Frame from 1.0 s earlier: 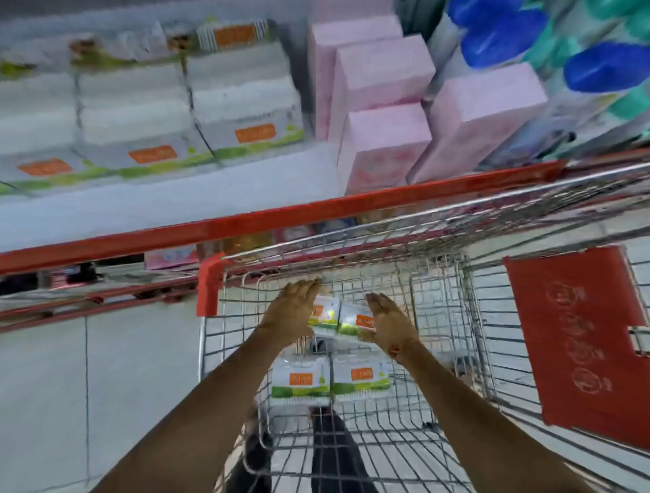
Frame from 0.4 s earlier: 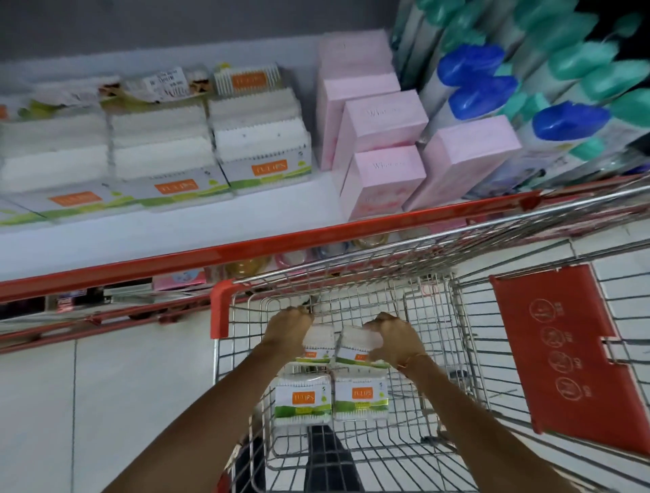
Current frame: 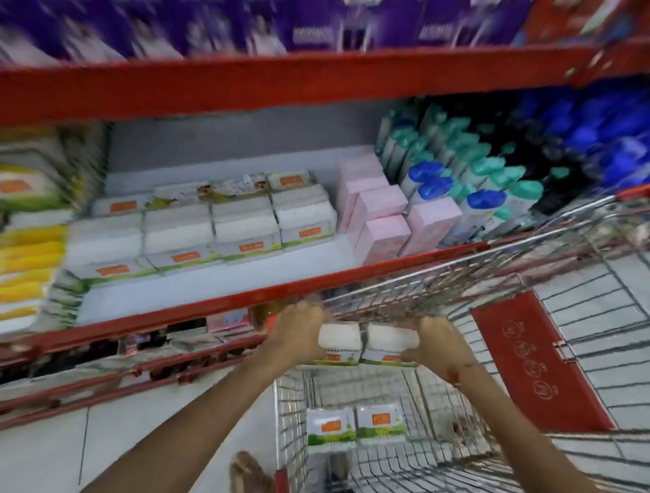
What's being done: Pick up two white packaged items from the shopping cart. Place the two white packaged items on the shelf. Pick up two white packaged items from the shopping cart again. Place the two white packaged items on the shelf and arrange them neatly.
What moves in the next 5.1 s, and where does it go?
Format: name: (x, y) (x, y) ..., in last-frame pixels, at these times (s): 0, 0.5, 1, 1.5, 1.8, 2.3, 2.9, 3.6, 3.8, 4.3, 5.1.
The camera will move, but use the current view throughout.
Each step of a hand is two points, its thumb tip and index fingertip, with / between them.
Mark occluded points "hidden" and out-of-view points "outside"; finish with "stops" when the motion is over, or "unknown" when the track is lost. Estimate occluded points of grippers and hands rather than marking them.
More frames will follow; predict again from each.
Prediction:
white cotton swab pack with orange label: (336, 344) (179, 285) (113, 289) (115, 292) (93, 297) stops
white cotton swab pack with orange label: (389, 345) (264, 270) (187, 282) (182, 283) stops
white cotton swab pack with orange label: (331, 428) (331, 428) (331, 428) (331, 428) (331, 428) (331, 428) (331, 428) (338, 427) (339, 417) (338, 348) (258, 249)
white cotton swab pack with orange label: (381, 421) (381, 421) (381, 421) (381, 421) (381, 421) (381, 421) (381, 421) (372, 427) (375, 418) (381, 350) (310, 244)
left hand: (326, 350)/(332, 320) (167, 296)/(169, 250) (87, 300)/(94, 260) (108, 302)/(113, 256) (164, 265)/(172, 250) (326, 303)/(332, 299) (343, 380)/(345, 371) (338, 432)/(329, 397) (333, 423)/(332, 387) (333, 363)/(335, 334) (257, 261)/(253, 230)
right hand: (394, 358)/(402, 327) (265, 280)/(259, 236) (186, 284)/(174, 251) (179, 289)/(170, 252) (203, 270)/(205, 254) (345, 315)/(344, 313) (385, 401)/(382, 381) (382, 427)/(379, 397) (384, 420)/(380, 394) (387, 358)/(397, 330) (317, 249)/(309, 221)

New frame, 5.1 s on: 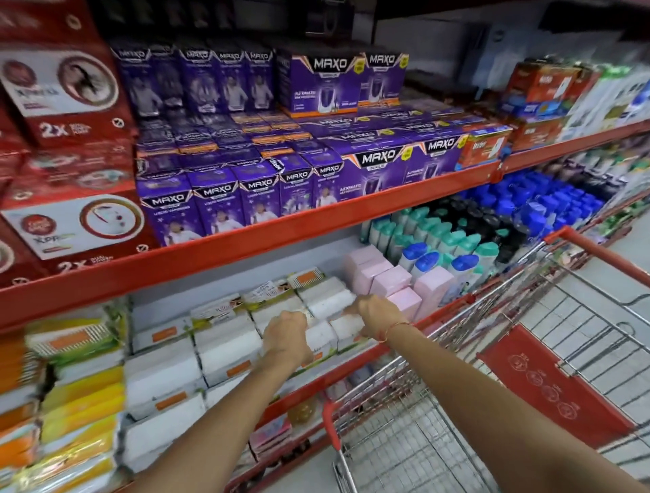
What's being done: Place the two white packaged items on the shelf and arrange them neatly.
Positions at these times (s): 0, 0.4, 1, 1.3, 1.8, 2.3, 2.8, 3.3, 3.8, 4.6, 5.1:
white cotton swab pack with orange label: (165, 432) (165, 432) (165, 432) (165, 432) (167, 427) (165, 412) (171, 414) stops
white cotton swab pack with orange label: (229, 392) (229, 392) (229, 392) (253, 389) (245, 389) (243, 377) (237, 383) stops
white cotton swab pack with orange label: (315, 343) (313, 351) (311, 359) (297, 367) (297, 367) (297, 367) (297, 367) (308, 356) (303, 349) stops
left hand: (314, 355)/(301, 327) (306, 367)/(295, 339) (313, 353)/(295, 336) (249, 364)/(243, 395) (180, 414)/(189, 427) (182, 397)/(189, 409) (259, 386)/(266, 407) (312, 351)/(311, 363) (307, 344)/(304, 355) (182, 355)/(182, 344) (179, 356)/(175, 360)
right hand: (361, 331)/(345, 309) (360, 335)/(354, 311) (347, 330)/(340, 314) (268, 366)/(282, 374) (238, 386)/(249, 389) (236, 373)/(246, 376) (277, 373)/(289, 382) (352, 326)/(356, 335) (345, 321)/(351, 325) (206, 342)/(207, 314) (209, 354)/(219, 332)

